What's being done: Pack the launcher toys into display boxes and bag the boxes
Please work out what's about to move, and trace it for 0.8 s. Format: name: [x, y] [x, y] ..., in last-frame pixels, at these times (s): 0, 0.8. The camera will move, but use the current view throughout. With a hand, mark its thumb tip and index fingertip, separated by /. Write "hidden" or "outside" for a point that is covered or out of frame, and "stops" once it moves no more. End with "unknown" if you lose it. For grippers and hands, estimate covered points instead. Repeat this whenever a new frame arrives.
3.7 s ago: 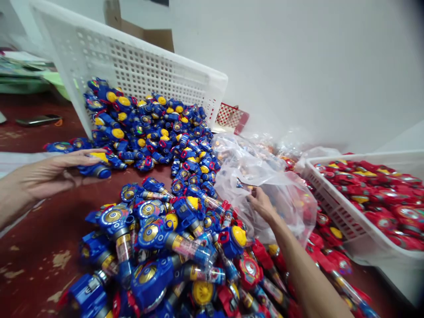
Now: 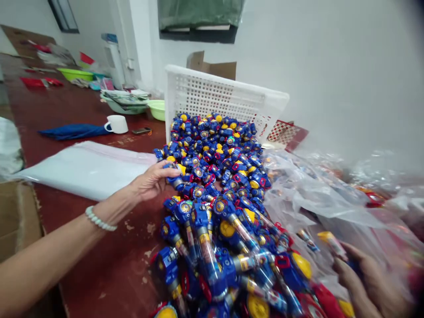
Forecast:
blue launcher toy head: [174, 172] [164, 316]
clear tube handle with yellow end: [333, 245] outside
left hand: [181, 174]/[175, 169] outside/[187, 280]
right hand: [332, 258]/[327, 240] outside

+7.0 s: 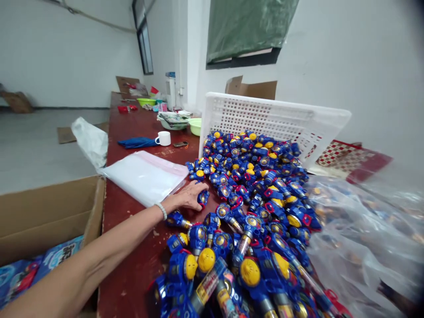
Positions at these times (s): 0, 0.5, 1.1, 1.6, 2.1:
blue launcher toy head: [203, 197] [199, 210] [203, 269] outside outside
left hand: [200, 208]/[209, 193] [201, 218]/[204, 204] [204, 247]/[219, 242] outside outside

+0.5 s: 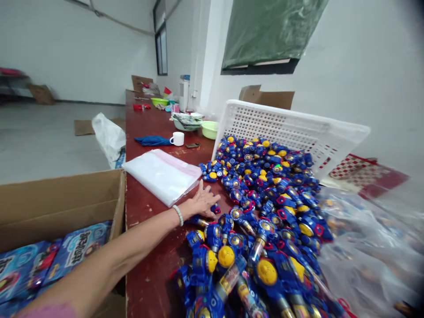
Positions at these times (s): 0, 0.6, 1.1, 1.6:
blue launcher toy head: [215, 209] [237, 260] [230, 317] outside
left hand: [216, 217]/[219, 205] [240, 240]/[248, 239] outside/[259, 307] outside

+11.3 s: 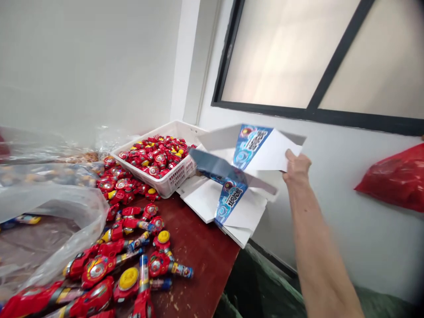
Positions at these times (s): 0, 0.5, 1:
blue and white cardboard display box: [246, 157] [232, 164] [141, 137]
right hand: [278, 152]/[277, 153] [264, 114]/[267, 116] outside

